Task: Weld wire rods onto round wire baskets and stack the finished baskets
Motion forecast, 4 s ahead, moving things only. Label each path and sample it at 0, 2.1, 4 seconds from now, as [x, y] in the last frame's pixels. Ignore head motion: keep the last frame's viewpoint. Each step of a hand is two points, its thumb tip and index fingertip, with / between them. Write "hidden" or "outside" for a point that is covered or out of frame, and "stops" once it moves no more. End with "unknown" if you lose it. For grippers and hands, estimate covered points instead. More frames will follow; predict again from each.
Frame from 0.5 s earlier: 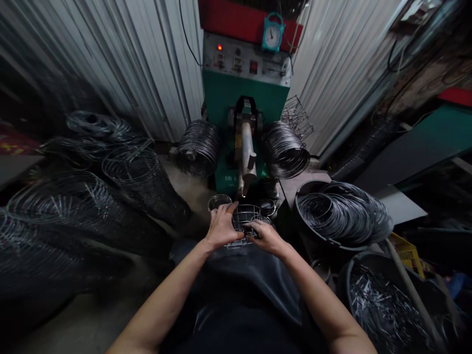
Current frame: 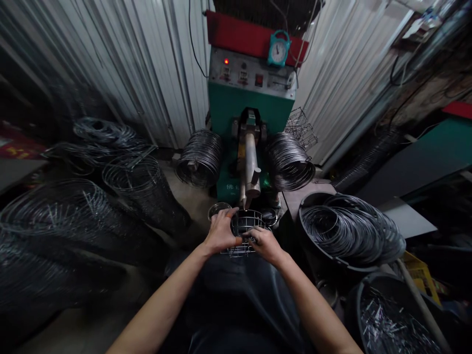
round wire basket: [243, 232] [242, 213] [240, 222]
left hand: [239, 237]/[238, 209] [241, 218]/[227, 190] [222, 209]/[224, 205]
right hand: [246, 239]/[241, 236] [280, 251]/[283, 258] [252, 196]/[253, 200]

